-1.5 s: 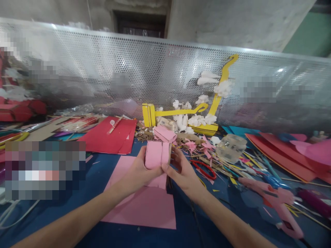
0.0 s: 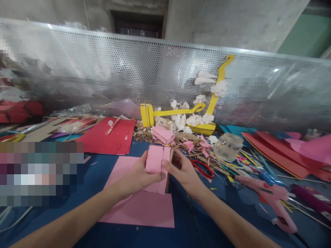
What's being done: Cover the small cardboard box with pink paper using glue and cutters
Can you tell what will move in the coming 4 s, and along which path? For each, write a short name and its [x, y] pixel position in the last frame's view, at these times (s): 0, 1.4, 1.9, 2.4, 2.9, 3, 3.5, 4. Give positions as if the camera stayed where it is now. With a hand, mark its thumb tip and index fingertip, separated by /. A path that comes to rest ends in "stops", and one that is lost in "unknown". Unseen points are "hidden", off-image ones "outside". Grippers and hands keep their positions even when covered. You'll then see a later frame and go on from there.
small cardboard box partly covered in pink paper: [158, 162] [159, 161] [158, 160] [159, 162] [150, 150] [142, 144] [135, 139] [135, 139]
narrow pink paper strip: [165, 166] [166, 162] [165, 161] [167, 165] [166, 161] [166, 169] [162, 176] [165, 163]
left hand: [169, 173]/[161, 155] [168, 179]/[161, 154] [167, 173]/[160, 153] [165, 179]/[161, 156] [153, 151]/[150, 144] [146, 144]/[143, 139] [137, 138]/[134, 136] [137, 138]/[134, 135]
right hand: [163, 161]/[164, 149] [162, 166]/[168, 143] [162, 164]/[168, 144] [169, 153]/[170, 148] [174, 150]/[174, 151] [169, 154]/[170, 155] [164, 176]/[161, 177] [172, 163]/[171, 172]

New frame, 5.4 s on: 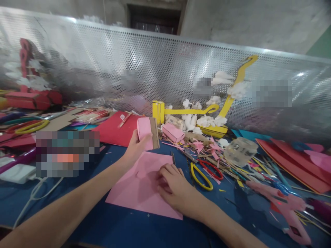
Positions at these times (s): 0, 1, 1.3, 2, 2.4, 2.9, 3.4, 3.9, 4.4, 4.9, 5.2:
small cardboard box partly covered in pink paper: [148, 134] [149, 134] [152, 138] [166, 154] [167, 154] [167, 154] [170, 158] [171, 161] [172, 161] [168, 157] [169, 159]
narrow pink paper strip: [150, 177] [148, 186] [158, 180] [175, 155] [174, 155] [173, 155] [175, 162] [177, 163] [178, 161] [173, 159] [176, 161]
left hand: [152, 133]/[146, 130] [152, 135]/[147, 132] [157, 138]/[152, 133] [172, 155]/[168, 144] [172, 156]/[169, 144] [174, 157]/[170, 144] [175, 170]/[172, 149] [176, 179]/[173, 151] [180, 180]/[172, 149] [173, 156]/[169, 149] [175, 157]/[171, 149]
right hand: [160, 188]/[158, 184] [157, 186]/[157, 184] [160, 183]/[159, 182] [176, 155]/[181, 163] [173, 156]/[181, 164] [176, 155]/[180, 158] [177, 154]/[177, 146] [181, 149]/[181, 146] [182, 148]/[180, 145] [190, 144]/[186, 141] [184, 149]/[184, 147]

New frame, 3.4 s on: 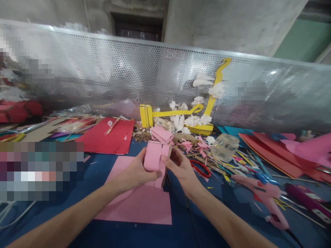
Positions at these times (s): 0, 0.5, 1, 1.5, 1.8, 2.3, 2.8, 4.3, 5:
small cardboard box partly covered in pink paper: [157, 162] [159, 165] [159, 164] [155, 161] [156, 163] [142, 146] [146, 148] [148, 160] [148, 159]
narrow pink paper strip: [163, 165] [166, 165] [166, 164] [162, 162] [164, 164] [166, 174] stops
pink hot glue gun: [263, 191] [263, 191] [263, 191] [263, 191] [263, 191] [263, 191] hidden [184, 151] [186, 151]
left hand: [162, 174]/[159, 152] [163, 182]/[160, 154] [166, 183]/[159, 152] [159, 159]/[157, 153] [160, 160]/[158, 152] [146, 145]/[141, 142] [147, 146]/[144, 142] [148, 154]/[148, 149] [148, 153]/[147, 148]
right hand: [161, 157]/[163, 148] [167, 152]/[168, 148] [167, 151]/[167, 147] [175, 146]/[173, 142] [170, 151]/[170, 149] [197, 174]/[196, 169] unknown

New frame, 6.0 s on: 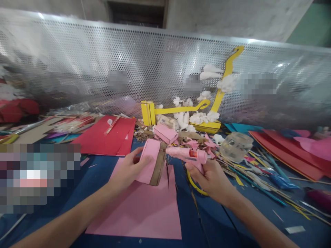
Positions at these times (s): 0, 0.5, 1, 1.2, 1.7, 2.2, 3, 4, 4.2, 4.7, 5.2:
pink hot glue gun: [191, 156] [194, 153] [192, 156] [189, 162] [190, 162] [186, 172] [184, 176] [188, 170] [190, 165] [197, 152] [199, 151]
right hand: [185, 162]/[202, 179] [188, 159]/[201, 177] [186, 162]/[206, 177] [184, 167]/[199, 182] [183, 169]/[191, 182] [182, 179]/[200, 191] [182, 184]/[193, 191] [185, 179]/[199, 188] [185, 172]/[199, 187] [190, 158]/[203, 175] [190, 157]/[204, 176]

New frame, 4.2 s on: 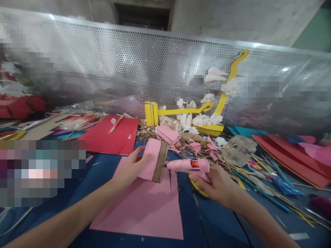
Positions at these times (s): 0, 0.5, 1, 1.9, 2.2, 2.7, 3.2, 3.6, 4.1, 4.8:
small cardboard box partly covered in pink paper: [153, 161] [155, 162] [155, 162] [154, 162] [155, 161] [155, 161] [155, 161] [153, 159] [152, 159] [147, 150]
pink hot glue gun: [193, 166] [201, 154] [202, 153] [198, 156] [197, 158] [188, 175] [202, 151] [249, 165] [273, 193] [279, 198]
left hand: [153, 153]/[151, 149] [154, 155]/[152, 148] [155, 155]/[152, 148] [154, 154]/[152, 148] [154, 154]/[152, 148] [154, 154]/[152, 148] [155, 155]/[152, 148] [152, 152]/[150, 147] [153, 152]/[150, 147] [147, 147]/[143, 145]
right hand: [188, 173]/[201, 189] [193, 160]/[206, 176] [193, 159]/[207, 177] unknown

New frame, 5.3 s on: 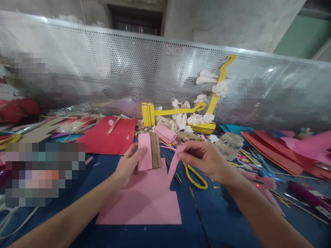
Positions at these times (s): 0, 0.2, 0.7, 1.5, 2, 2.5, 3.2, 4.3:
small cardboard box partly covered in pink paper: [149, 151] [152, 156] [155, 162] [155, 162] [155, 162] [155, 163] [157, 164] [159, 168]
narrow pink paper strip: [174, 164] [167, 160] [166, 165] [165, 165] [164, 166] [164, 166] [164, 165] [169, 170]
left hand: [147, 147]/[145, 146] [151, 150]/[149, 148] [157, 154]/[155, 152] [156, 154]/[154, 153] [156, 154]/[155, 153] [157, 154]/[155, 152] [157, 155]/[155, 152] [161, 160]/[159, 153]
right hand: [175, 155]/[178, 160] [171, 152]/[174, 159] [169, 156]/[169, 155] [169, 155]/[169, 155] [169, 154]/[168, 155] [169, 154]/[169, 157] [169, 155]/[169, 155] [177, 150]/[175, 149]

